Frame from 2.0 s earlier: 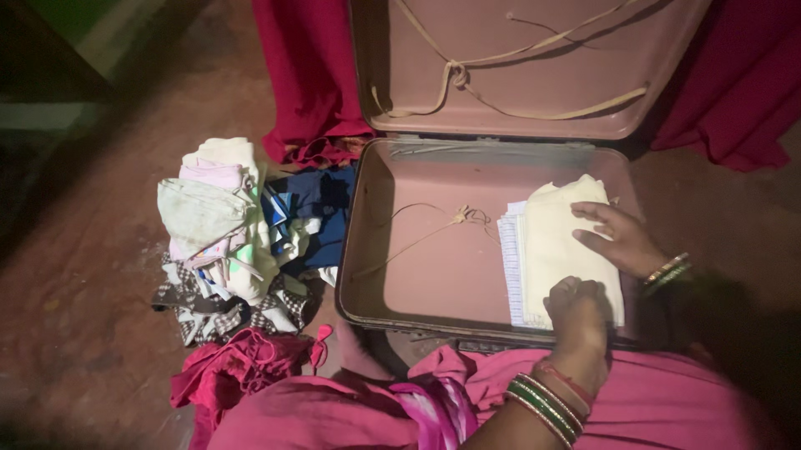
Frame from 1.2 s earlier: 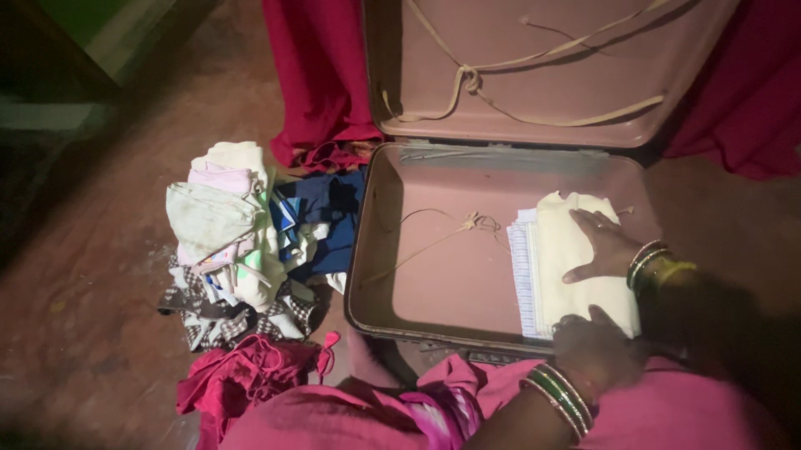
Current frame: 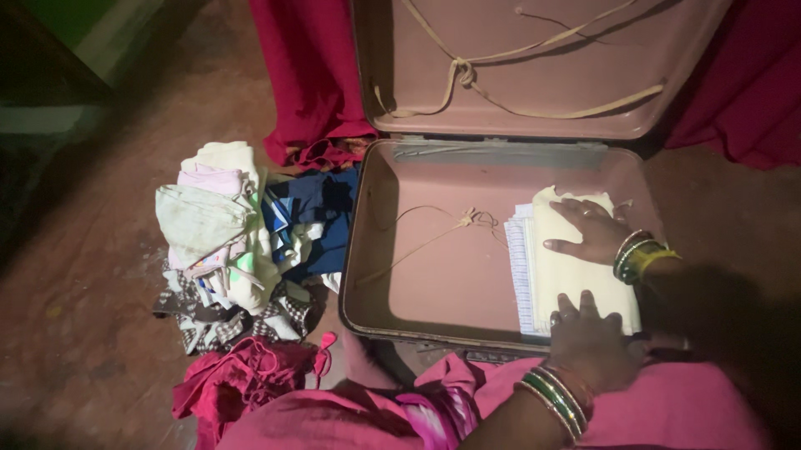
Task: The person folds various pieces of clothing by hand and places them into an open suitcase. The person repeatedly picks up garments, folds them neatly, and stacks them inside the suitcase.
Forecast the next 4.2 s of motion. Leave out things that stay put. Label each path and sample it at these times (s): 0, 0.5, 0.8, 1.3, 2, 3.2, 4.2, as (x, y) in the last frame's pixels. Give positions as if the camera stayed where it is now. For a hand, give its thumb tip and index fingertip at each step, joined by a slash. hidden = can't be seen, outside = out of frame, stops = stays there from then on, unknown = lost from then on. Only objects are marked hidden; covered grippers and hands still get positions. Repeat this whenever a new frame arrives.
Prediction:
left hand: (644, 345)/(609, 319) (633, 346)/(587, 307) (605, 319)/(555, 269) (559, 320)/(506, 258) (464, 332)/(406, 274) (289, 350)/(235, 298) (252, 318)/(193, 270)
right hand: (549, 247)/(555, 205) (552, 241)/(562, 192) (545, 236)/(557, 189) (521, 262)/(512, 211) (433, 282)/(426, 229) (282, 335)/(243, 288) (238, 308)/(203, 267)

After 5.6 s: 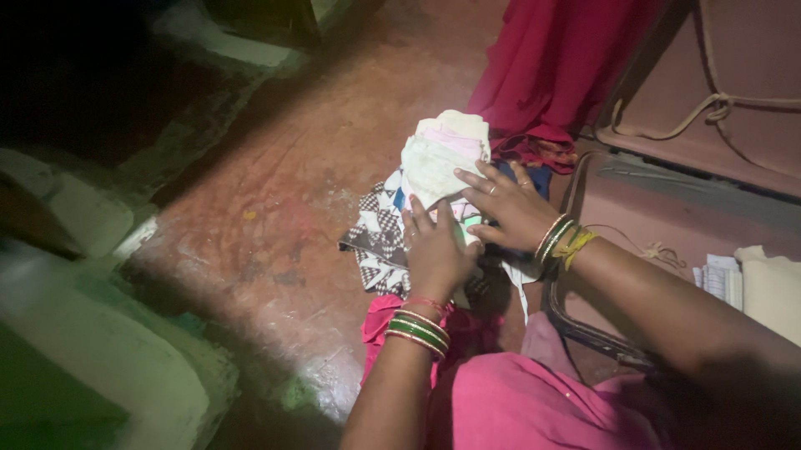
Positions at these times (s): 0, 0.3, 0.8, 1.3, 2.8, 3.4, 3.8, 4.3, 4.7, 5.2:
small pale greenish-white cloth: (438, 171) (436, 167) (440, 171) (454, 227) (467, 368) outside outside outside outside outside
left hand: (478, 245)/(441, 199) (477, 238)/(437, 196) (481, 238)/(437, 190) (444, 289)/(427, 245) outside outside outside outside/(459, 437) outside/(430, 426) outside/(481, 421)
right hand: (471, 234)/(465, 193) (474, 231)/(466, 184) (485, 232)/(477, 185) (502, 294)/(486, 233) (639, 443)/(622, 368) outside/(616, 424) (613, 438)/(591, 403) outside/(501, 435) outside/(531, 404) outside/(496, 444)

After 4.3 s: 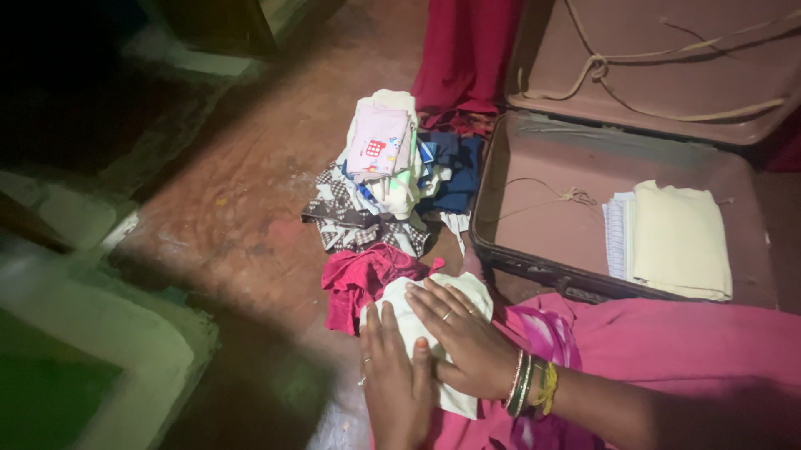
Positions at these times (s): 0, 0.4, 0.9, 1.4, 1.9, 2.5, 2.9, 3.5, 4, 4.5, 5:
left hand: (422, 339)/(383, 305) (375, 338)/(371, 314) (446, 321)/(398, 290) (402, 319)/(363, 300) (420, 323)/(369, 294) (424, 310)/(390, 288) (376, 322)/(367, 319) (451, 331)/(399, 289) (392, 331)/(372, 326) (470, 337)/(416, 297) (426, 333)/(383, 298)
right hand: (421, 358)/(409, 292) (436, 334)/(442, 282) (424, 359)/(405, 297) (431, 343)/(418, 291) (444, 315)/(433, 271) (433, 335)/(427, 277) (451, 320)/(451, 285) (432, 343)/(422, 290) (450, 335)/(453, 286) (431, 354)/(418, 294) (445, 352)/(436, 289)

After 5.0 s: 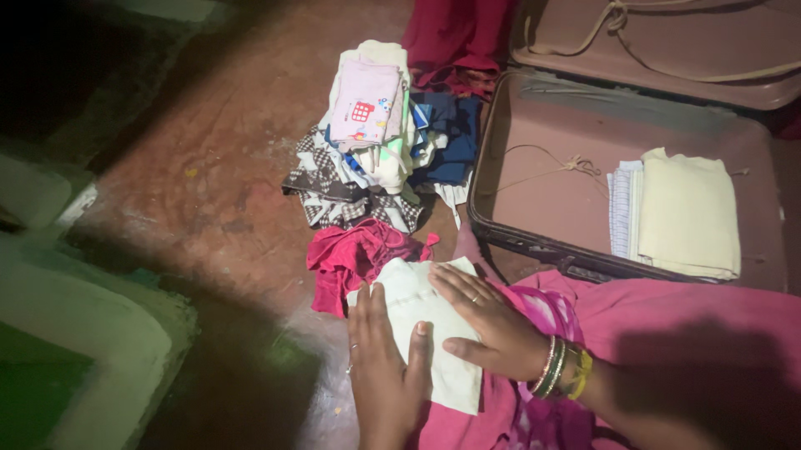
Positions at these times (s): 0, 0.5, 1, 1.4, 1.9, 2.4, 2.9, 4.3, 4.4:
left hand: (425, 327)/(376, 288) (412, 322)/(366, 287) (485, 357)/(426, 289) (438, 352)/(385, 302) (456, 339)/(410, 283) (466, 352)/(421, 297) (440, 351)/(389, 299) (418, 319)/(369, 289) (404, 319)/(361, 294)
right hand: (445, 345)/(435, 276) (462, 317)/(460, 256) (441, 350)/(441, 278) (461, 342)/(464, 285) (466, 326)/(467, 269) (448, 352)/(450, 285) (456, 347)/(467, 287) (437, 331)/(439, 270) (440, 329)/(443, 272)

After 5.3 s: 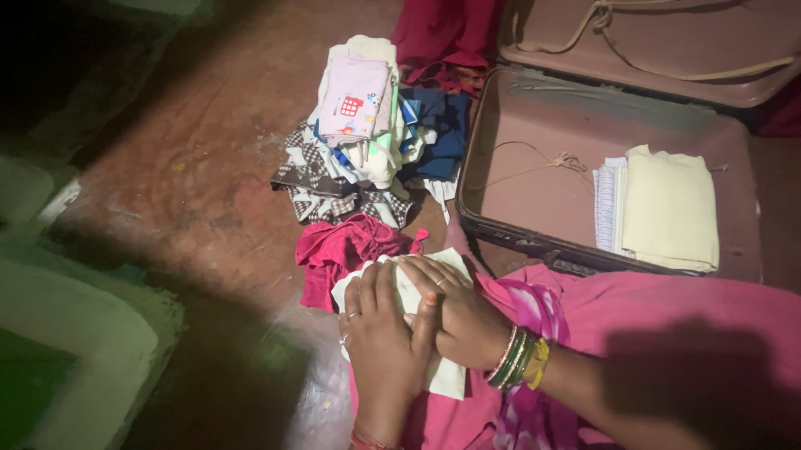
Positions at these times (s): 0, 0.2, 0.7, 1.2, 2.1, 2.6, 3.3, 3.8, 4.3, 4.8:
left hand: (434, 296)/(385, 262) (413, 292)/(373, 264) (381, 296)/(354, 279) (451, 318)/(393, 274) (422, 327)/(347, 299) (482, 353)/(409, 289) (429, 350)/(379, 303) (467, 347)/(404, 289) (461, 338)/(390, 289) (428, 337)/(358, 305)
right hand: (414, 317)/(404, 256) (420, 317)/(412, 253) (428, 305)/(433, 254) (421, 317)/(417, 258) (440, 319)/(444, 264) (432, 364)/(423, 291) (449, 339)/(451, 277) (439, 341)/(437, 275) (439, 346)/(438, 278) (450, 335)/(455, 277)

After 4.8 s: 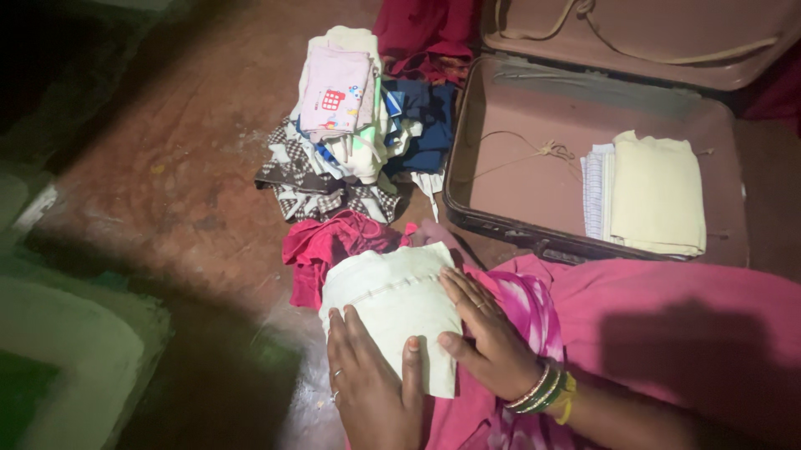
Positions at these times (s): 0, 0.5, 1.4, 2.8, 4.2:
left hand: (416, 337)/(344, 308) (458, 340)/(389, 286) (445, 335)/(388, 273) (430, 327)/(377, 281) (461, 358)/(393, 307)
right hand: (439, 334)/(442, 274) (420, 347)/(409, 279) (411, 328)/(401, 265) (428, 321)/(429, 254) (426, 357)/(417, 288)

